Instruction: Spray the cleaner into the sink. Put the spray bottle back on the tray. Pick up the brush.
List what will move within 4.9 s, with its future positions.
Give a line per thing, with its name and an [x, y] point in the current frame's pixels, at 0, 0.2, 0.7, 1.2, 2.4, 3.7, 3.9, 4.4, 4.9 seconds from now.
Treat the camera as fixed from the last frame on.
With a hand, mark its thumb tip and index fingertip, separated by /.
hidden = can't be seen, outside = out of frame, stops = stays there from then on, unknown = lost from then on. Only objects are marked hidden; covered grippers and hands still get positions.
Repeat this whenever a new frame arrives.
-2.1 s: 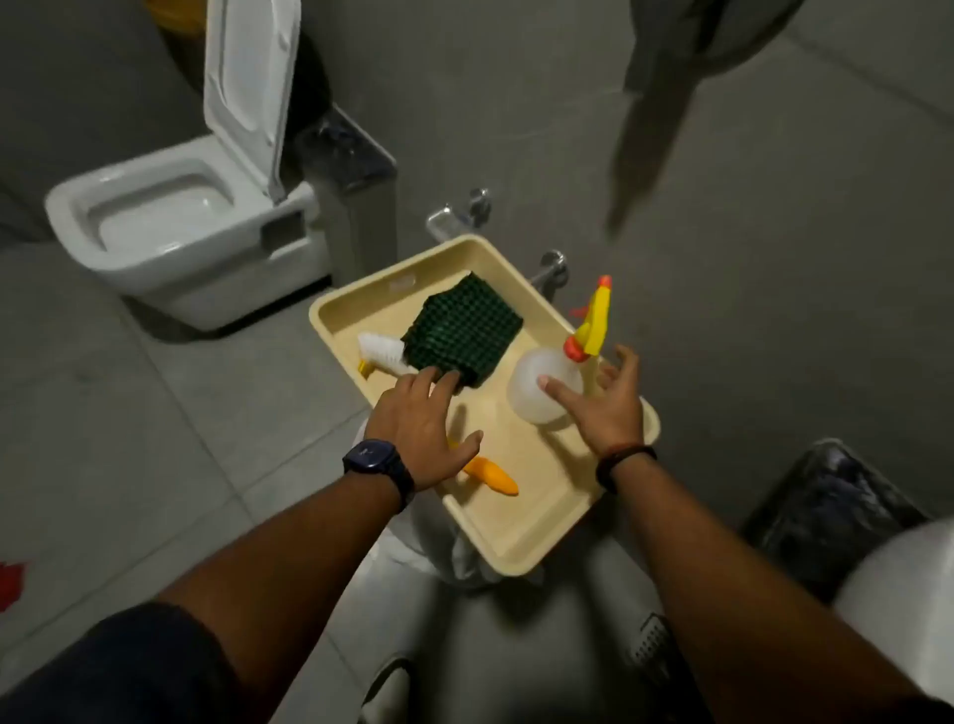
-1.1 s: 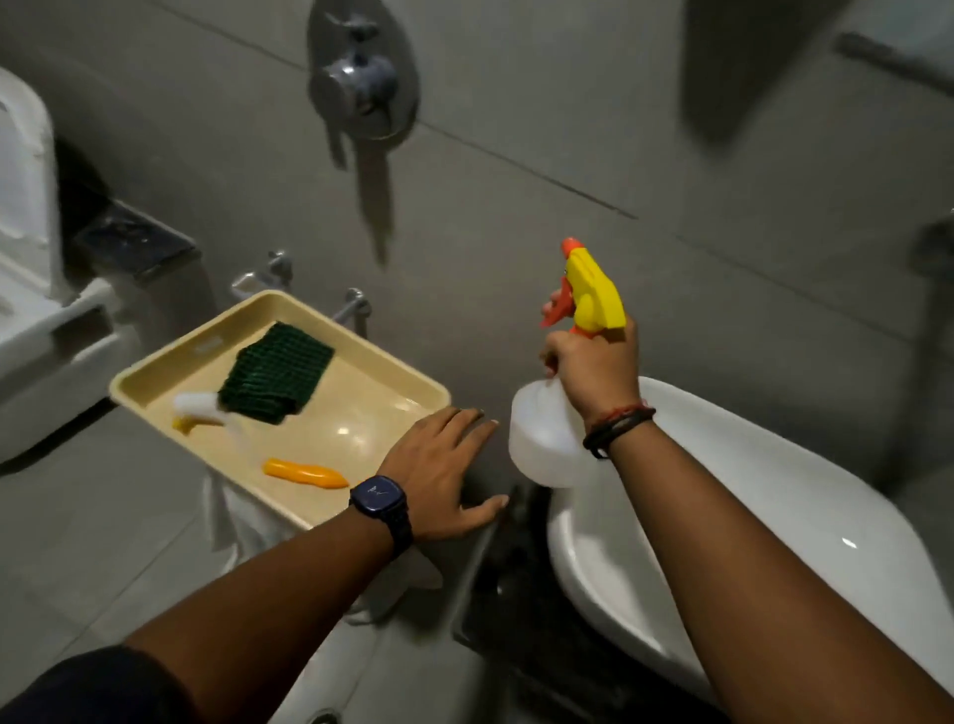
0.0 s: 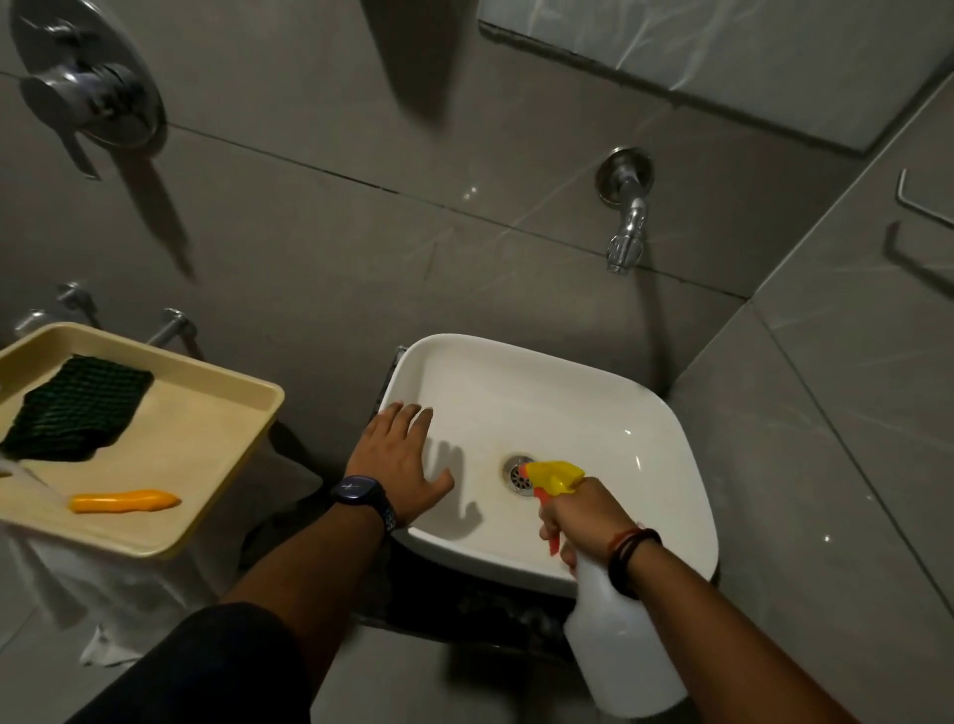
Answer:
spray bottle with yellow trigger head: [605, 609] [603, 573] [604, 577] [606, 572] [252, 415] [178, 402] stops
white scrub brush with orange handle: [75, 496] [75, 496] [75, 496] [75, 496] [75, 496] [72, 493] [103, 451] [521, 412] [548, 447]
left hand: [451, 466]/[429, 403] [450, 468]/[428, 403] [452, 467]/[428, 403] [451, 467]/[428, 401] [102, 478]/[55, 438] [27, 478]/outside [29, 464]/[6, 440] [407, 430]/[381, 389] [428, 427]/[394, 375]
right hand: [554, 519]/[520, 490] [574, 471]/[554, 447] [576, 474]/[559, 466] [581, 473]/[562, 450] [226, 347]/[216, 279] [106, 492]/[114, 480] [105, 463]/[135, 479] [529, 429]/[535, 478] [560, 446]/[567, 469]

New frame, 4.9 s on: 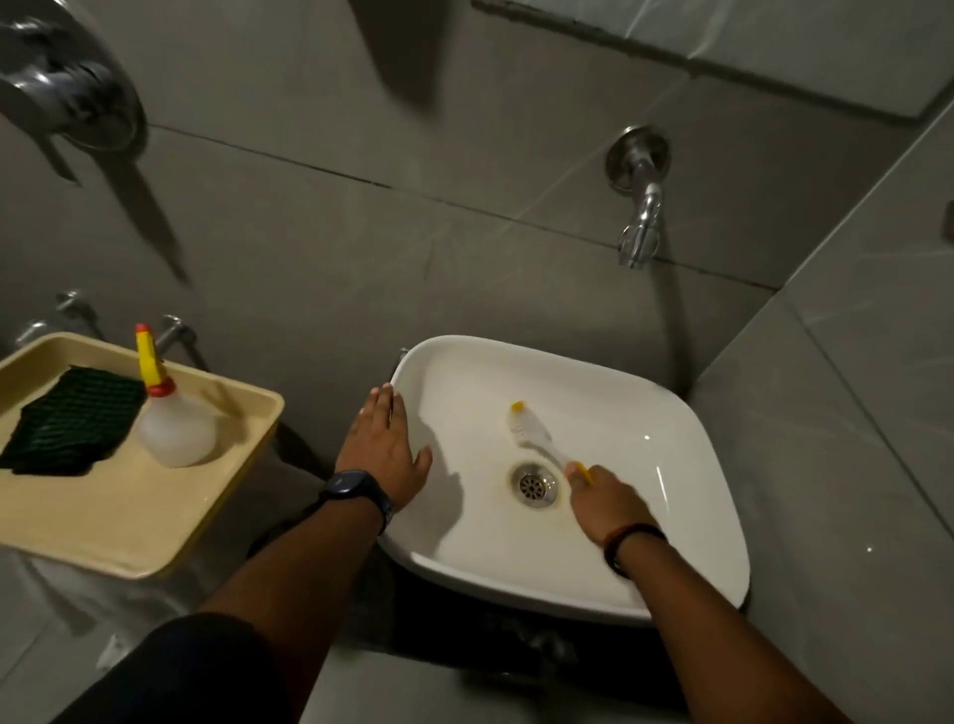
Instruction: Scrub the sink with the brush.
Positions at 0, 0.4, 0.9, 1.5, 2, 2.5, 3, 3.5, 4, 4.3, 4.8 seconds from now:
white scrub brush with orange handle: [559, 457] [556, 561] [596, 474] [546, 536] [558, 539] [604, 497] [599, 531] [513, 458] [613, 535] [511, 482] [592, 541]
left hand: [428, 439]/[390, 383] [419, 447]/[392, 387] [423, 446]/[393, 384] [427, 453]/[394, 385] [428, 451]/[394, 385] [433, 452]/[400, 386] [426, 454]/[392, 386] [424, 450]/[389, 384] [427, 453]/[392, 385] [427, 454]/[392, 384] [442, 481]/[420, 435]
right hand: [571, 458]/[580, 481] [585, 554]/[608, 609] [599, 474]/[623, 498] [553, 523]/[584, 580] [571, 522]/[603, 581] [595, 486]/[615, 528] [606, 522]/[626, 567] [514, 463]/[535, 495] [617, 532]/[639, 570] [509, 481]/[536, 517] [625, 549]/[656, 615]

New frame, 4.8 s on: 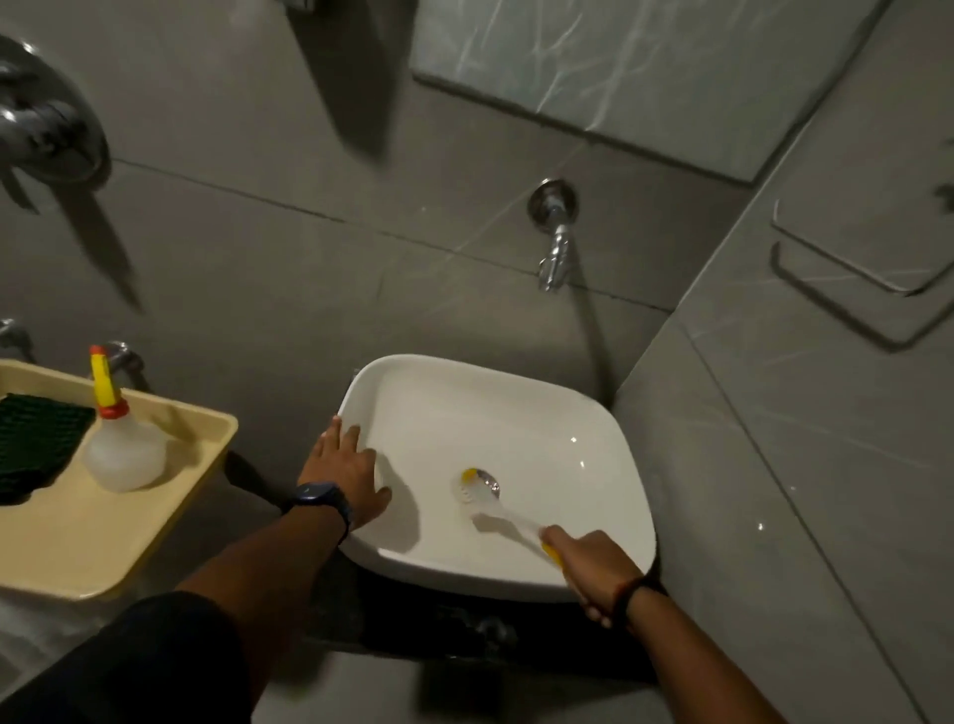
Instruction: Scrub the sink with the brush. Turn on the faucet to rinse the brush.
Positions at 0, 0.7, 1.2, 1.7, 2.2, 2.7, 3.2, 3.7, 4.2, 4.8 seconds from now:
white scrub brush with orange handle: [525, 525] [593, 409] [583, 417] [579, 393] [587, 396] [590, 403] [594, 402] [598, 392] [592, 406] [592, 402]
left hand: [393, 482]/[373, 443] [539, 263]/[564, 280] [550, 241]/[557, 257] [572, 247]/[556, 207] [570, 247]/[556, 209] [569, 249]/[554, 209] [571, 253]/[553, 208] [571, 267]/[555, 204] stops
right hand: [548, 525]/[572, 575] [608, 417]/[608, 464] [601, 427]/[601, 471] [599, 410]/[628, 453] [602, 409]/[627, 463] [604, 411]/[613, 462] [608, 411]/[604, 461] [610, 402]/[624, 460] [614, 419]/[633, 461] [614, 419]/[633, 466]

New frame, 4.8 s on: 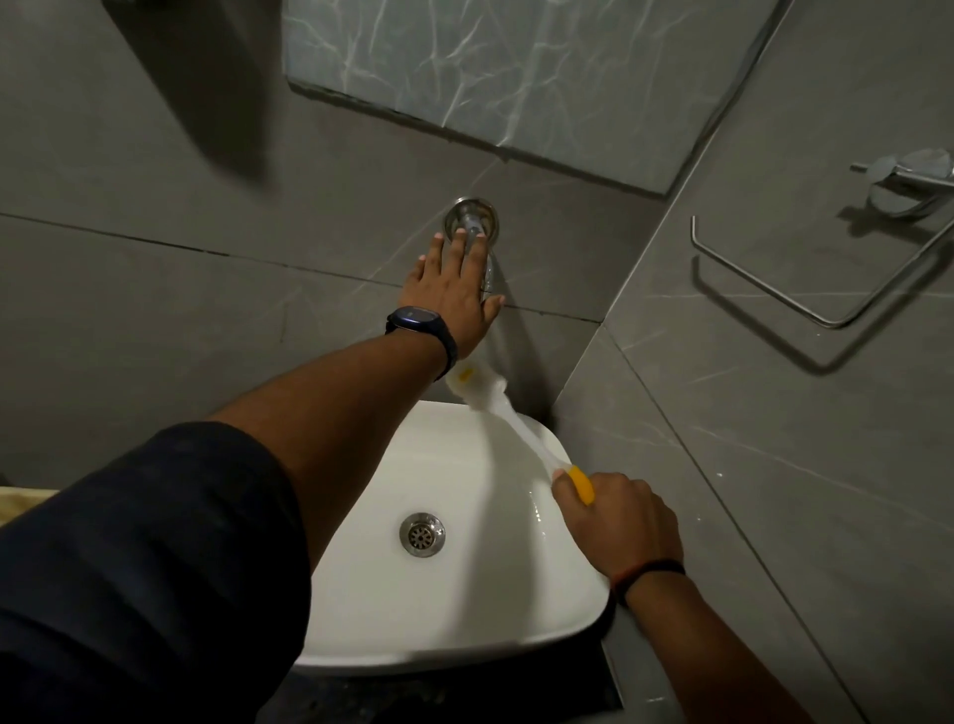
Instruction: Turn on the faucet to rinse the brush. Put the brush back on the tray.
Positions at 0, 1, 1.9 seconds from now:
white scrub brush with orange handle: [537, 445] outside outside
left hand: [500, 294]/[478, 228] outside outside
right hand: [562, 464]/[586, 511] [29, 597]/[101, 647] outside

